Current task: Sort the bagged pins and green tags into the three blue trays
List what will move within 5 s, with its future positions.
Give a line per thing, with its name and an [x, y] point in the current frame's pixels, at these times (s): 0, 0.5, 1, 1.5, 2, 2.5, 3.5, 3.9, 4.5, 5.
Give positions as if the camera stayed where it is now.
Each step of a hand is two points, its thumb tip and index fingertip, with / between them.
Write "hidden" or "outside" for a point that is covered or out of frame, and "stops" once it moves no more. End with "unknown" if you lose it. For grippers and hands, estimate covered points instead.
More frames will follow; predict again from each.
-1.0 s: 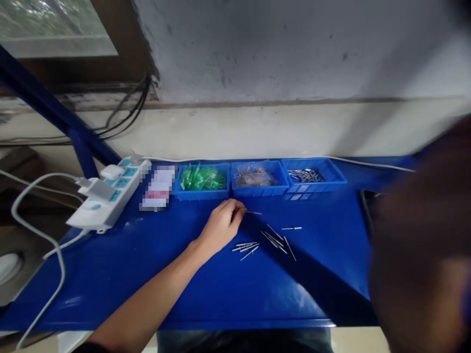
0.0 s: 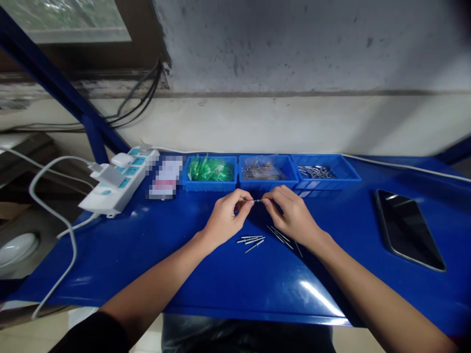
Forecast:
thin metal pin: [257, 201] [279, 185] hidden hidden hidden hidden hidden hidden hidden hidden
thin metal pin: hidden hidden [254, 228] [251, 211] [252, 205] [255, 206] hidden hidden hidden hidden
thin metal pin: hidden hidden hidden hidden hidden hidden [253, 240] [253, 240] [256, 237] [253, 211]
left hand: [251, 201]/[251, 201] [252, 218]/[250, 218] [249, 229]/[249, 226] [246, 210]/[248, 213] [251, 207]/[252, 205] [249, 205]/[250, 211] [248, 208]/[249, 213] [247, 203]/[248, 209] [252, 233]/[249, 233] [250, 208]/[249, 217]
right hand: [265, 201]/[262, 204] [292, 188]/[288, 190] [275, 194]/[275, 198] [256, 215]/[252, 211] [261, 209]/[258, 209] [264, 208]/[260, 206] [260, 212]/[256, 212] [260, 210]/[259, 207] [321, 169]/[325, 168] [259, 214]/[255, 211]

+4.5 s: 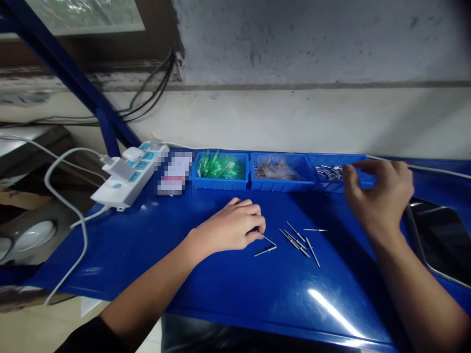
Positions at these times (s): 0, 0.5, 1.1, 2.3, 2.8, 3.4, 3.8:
thin metal pin: [269, 240] [266, 212] [269, 208] hidden hidden hidden hidden
thin metal pin: [265, 251] [265, 251] [265, 251] [269, 210] [274, 207] hidden hidden
left hand: [264, 236]/[261, 235] [263, 209]/[261, 218] [263, 205]/[263, 214] [266, 208]/[265, 206] [269, 208]/[268, 214] [285, 234]/[292, 219] [271, 223]/[279, 219]
right hand: [345, 170]/[349, 169] [272, 216]/[268, 212] [276, 213]/[272, 209] [277, 213]/[275, 213] [287, 208]/[283, 208] [288, 208]/[281, 204] [290, 213]/[278, 203]

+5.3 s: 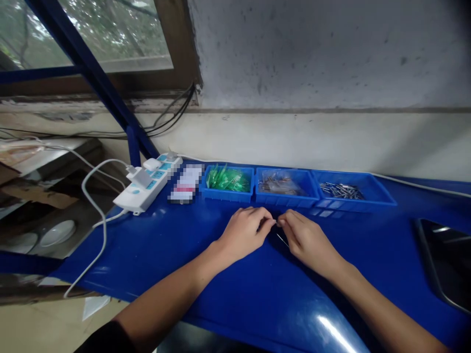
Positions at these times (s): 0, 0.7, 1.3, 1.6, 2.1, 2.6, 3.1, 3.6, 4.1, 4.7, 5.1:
thin metal pin: [277, 224] [277, 214] [281, 217] [346, 186] hidden hidden hidden hidden hidden hidden hidden
thin metal pin: [283, 241] [283, 241] [283, 241] [287, 246] [274, 220] [281, 217] [271, 219] hidden hidden hidden hidden
thin metal pin: hidden hidden hidden hidden hidden hidden hidden [264, 229] [272, 226] [273, 227] [276, 215]
left hand: [272, 221]/[272, 224] [268, 211]/[269, 215] [275, 217]/[276, 219] [282, 243]/[286, 240] [270, 214]/[268, 223] [273, 219]/[274, 219] [263, 206]/[262, 216] [258, 229]/[261, 230] [266, 223]/[268, 225] [271, 221]/[265, 233] [270, 218]/[272, 216]
right hand: [282, 223]/[280, 229] [283, 221]/[280, 218] [297, 222]/[291, 219] [337, 190]/[347, 183] [281, 222]/[279, 224] [289, 218]/[288, 226] [278, 229]/[276, 222] [363, 185]/[388, 176] [273, 231]/[270, 225] [277, 229]/[273, 229] [285, 221]/[284, 222]

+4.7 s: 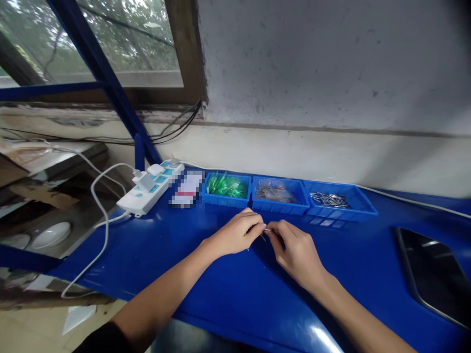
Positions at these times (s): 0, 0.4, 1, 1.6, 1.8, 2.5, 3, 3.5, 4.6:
thin metal pin: [267, 230] [270, 219] [270, 217] [268, 223] [271, 224] [272, 221] [335, 195] hidden hidden
thin metal pin: [261, 236] [261, 236] [261, 236] [261, 236] [261, 236] [261, 236] [263, 233] [266, 223] [267, 222]
left hand: [265, 225]/[259, 236] [264, 222]/[266, 220] [250, 224]/[253, 230] [263, 228]/[266, 224] [263, 224]/[263, 229] [262, 220]/[262, 227] [260, 233]/[259, 234] [262, 222]/[263, 230] [264, 218]/[264, 229]
right hand: [270, 232]/[267, 232] [278, 225]/[277, 226] [279, 223]/[278, 224] [279, 225]/[276, 231] [275, 227]/[273, 222] [279, 228]/[276, 224] [326, 199]/[339, 189] [273, 228]/[269, 226] [276, 225]/[272, 231]

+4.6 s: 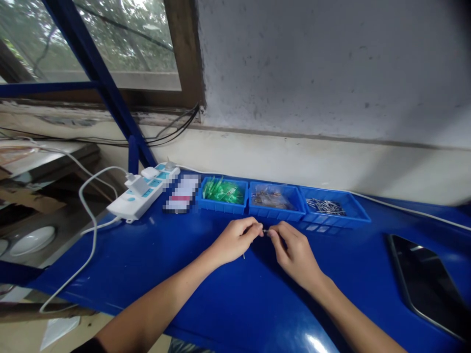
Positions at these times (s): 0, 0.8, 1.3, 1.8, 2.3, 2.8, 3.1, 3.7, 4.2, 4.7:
thin metal pin: hidden hidden hidden hidden [241, 248] [249, 246] [259, 234] [266, 231] [262, 230] [262, 230]
left hand: [261, 225]/[261, 236] [257, 216]/[256, 229] [262, 225]/[263, 230] [260, 224]/[258, 236] [244, 231]/[247, 231] [243, 240]/[239, 242] [251, 229]/[252, 230] [260, 233]/[261, 232] [256, 225]/[260, 228] [254, 227]/[259, 230]
right hand: [273, 232]/[269, 239] [269, 243]/[271, 233] [282, 234]/[280, 245] [279, 236]/[279, 226] [343, 206]/[342, 206] [287, 218]/[286, 217] [268, 235]/[265, 229] [273, 232]/[271, 235] [268, 235]/[266, 236] [268, 234]/[266, 237]

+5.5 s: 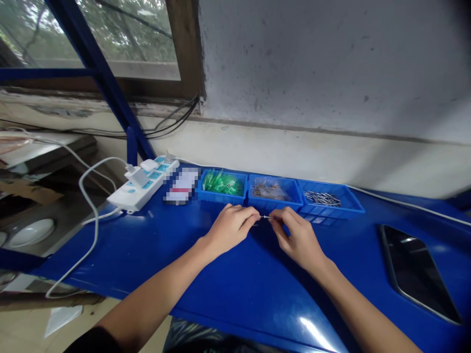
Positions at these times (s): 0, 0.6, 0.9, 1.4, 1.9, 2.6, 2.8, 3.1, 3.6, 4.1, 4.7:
blue tray of loose metal pins: [330, 199] [330, 199] [330, 199] [330, 199] [330, 199] [331, 201] [336, 208] [344, 213] [328, 211] [330, 211] [337, 218]
blue tray for bagged pins: [274, 193] [274, 193] [274, 193] [274, 193] [274, 193] [274, 193] [277, 194] [283, 211] [275, 200] [284, 196] [286, 208]
clear plastic bag of pins: [270, 190] [270, 190] [270, 190] [270, 190] [270, 190] [270, 190] [273, 189] [278, 212] [271, 200] [292, 214] [291, 234]
left hand: [257, 216]/[259, 222] [249, 220]/[249, 226] [250, 214]/[257, 210] [257, 219]/[258, 217] [256, 215]/[256, 225] [273, 220]/[275, 206] [288, 211]/[283, 198] [278, 224]/[270, 205] [262, 214]/[265, 212] [288, 224]/[290, 209] [267, 232]/[281, 216]
right hand: [274, 222]/[270, 221] [292, 208]/[291, 205] [268, 225]/[265, 222] [270, 222]/[267, 223] [270, 225]/[266, 223] [305, 205]/[306, 206] [347, 218]/[344, 231] [364, 226]/[371, 222] [355, 221]/[356, 211] [337, 225]/[340, 210] [337, 237]/[351, 217]

